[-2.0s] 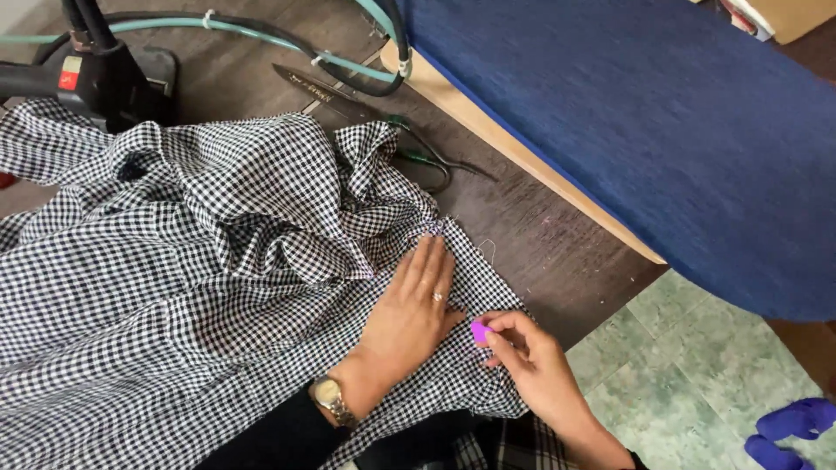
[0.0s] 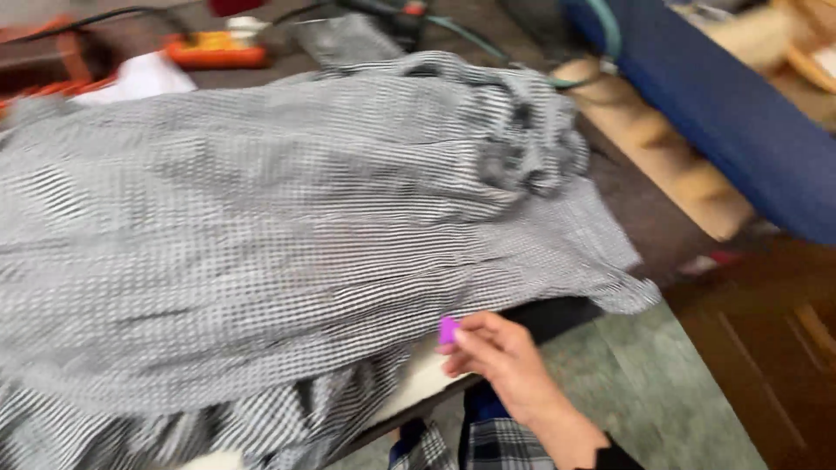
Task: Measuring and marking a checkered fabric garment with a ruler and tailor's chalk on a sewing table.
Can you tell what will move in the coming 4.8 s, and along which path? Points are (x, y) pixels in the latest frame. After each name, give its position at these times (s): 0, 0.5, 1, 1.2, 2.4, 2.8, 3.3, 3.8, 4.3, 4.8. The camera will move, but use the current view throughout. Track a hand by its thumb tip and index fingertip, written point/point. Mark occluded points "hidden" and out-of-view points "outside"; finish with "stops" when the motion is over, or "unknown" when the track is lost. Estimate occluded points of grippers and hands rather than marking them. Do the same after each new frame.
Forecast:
purple tailor's chalk: (448, 330) (579, 251) (727, 202) (722, 298) (674, 327) (677, 317) (676, 316) (674, 314) (670, 317) (690, 267)
long yellow ruler: hidden hidden (680, 133) (698, 274) (677, 287) (680, 281) (679, 285) (678, 284) (675, 285) (684, 277)
right hand: (456, 337)/(451, 332) (583, 247)/(590, 242) (733, 211)/(729, 207) (725, 304)/(722, 304) (676, 329)/(672, 331) (680, 321)/(676, 321) (682, 321)/(675, 319) (678, 320)/(674, 319) (676, 323)/(670, 322) (695, 271)/(689, 273)

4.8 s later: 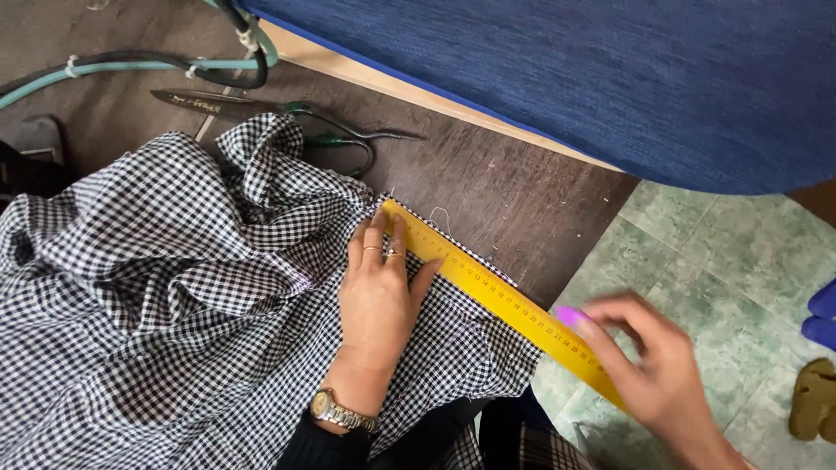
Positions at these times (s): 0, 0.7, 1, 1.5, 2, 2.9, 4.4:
purple tailor's chalk: (570, 316) (393, 198) (398, 200) (478, 258) (478, 257) (556, 350) (546, 374)
long yellow ruler: (562, 345) (536, 335) (540, 334) (547, 336) (551, 337) (547, 334) (525, 358)
left hand: (440, 259)/(395, 217) (465, 282)/(401, 221) (477, 286)/(402, 220) (476, 283)/(401, 224) (487, 280)/(412, 234) (489, 281)/(408, 228) (389, 273)/(374, 236)
right hand: (577, 326)/(572, 324) (399, 196)/(391, 191) (405, 204)/(399, 198) (487, 261)/(478, 259) (488, 262)/(481, 261) (568, 360)/(559, 346) (555, 388)/(547, 372)

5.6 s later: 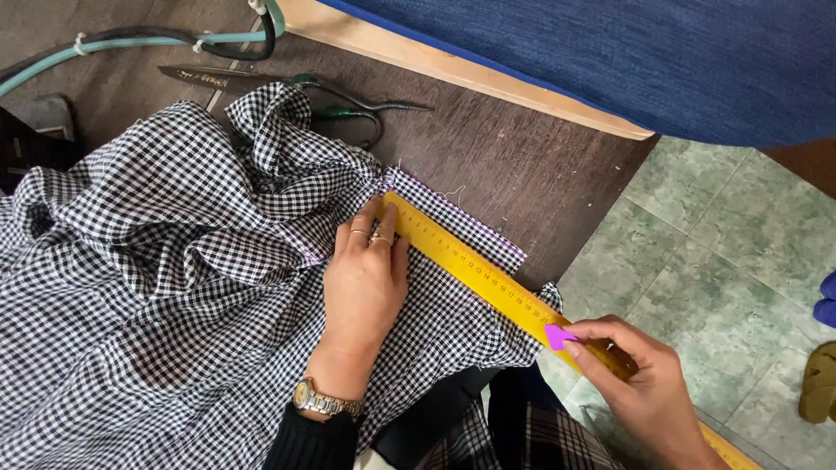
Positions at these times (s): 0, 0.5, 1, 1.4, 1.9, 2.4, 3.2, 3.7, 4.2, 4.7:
left hand: (402, 237)/(388, 202) (355, 189)/(366, 151) (357, 189)/(368, 152) (351, 196)/(358, 173) (379, 196)/(372, 176) (373, 178)/(363, 172) (383, 237)/(383, 203) (388, 237)/(387, 204) (419, 239)/(393, 215) (467, 263)/(397, 201)

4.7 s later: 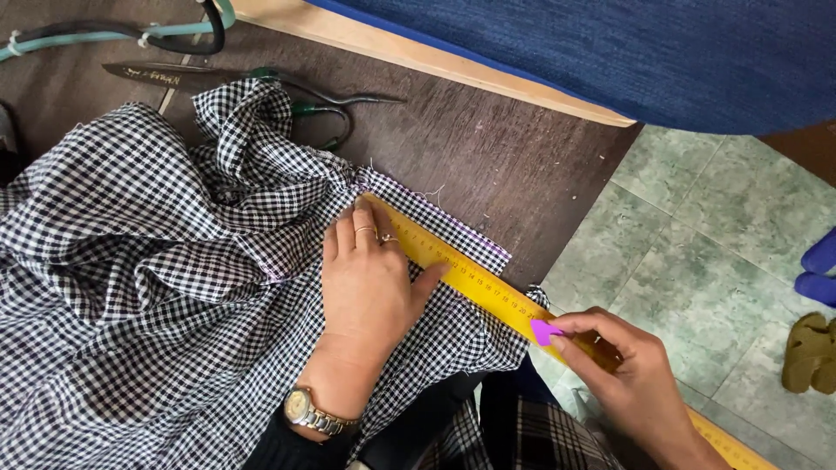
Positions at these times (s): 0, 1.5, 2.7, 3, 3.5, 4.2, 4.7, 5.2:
purple tailor's chalk: (543, 332) (369, 193) (470, 262) (484, 246) (375, 183) (446, 227) (510, 283) (573, 345)
long yellow ruler: (525, 317) (514, 321) (525, 329) (521, 329) (510, 322) (522, 329) (532, 335) (540, 326)
left hand: (448, 264)/(370, 202) (452, 269)/(377, 215) (463, 273)/(386, 228) (462, 276)/(389, 236) (465, 274)/(385, 228) (464, 274)/(385, 226) (465, 275)/(392, 235) (453, 266)/(391, 231)
right hand: (551, 344)/(542, 332) (378, 193)/(367, 186) (483, 270)/(476, 268) (493, 256)/(483, 250) (385, 184)/(373, 178) (455, 232)/(443, 226) (523, 278)/(512, 276) (584, 352)/(580, 348)

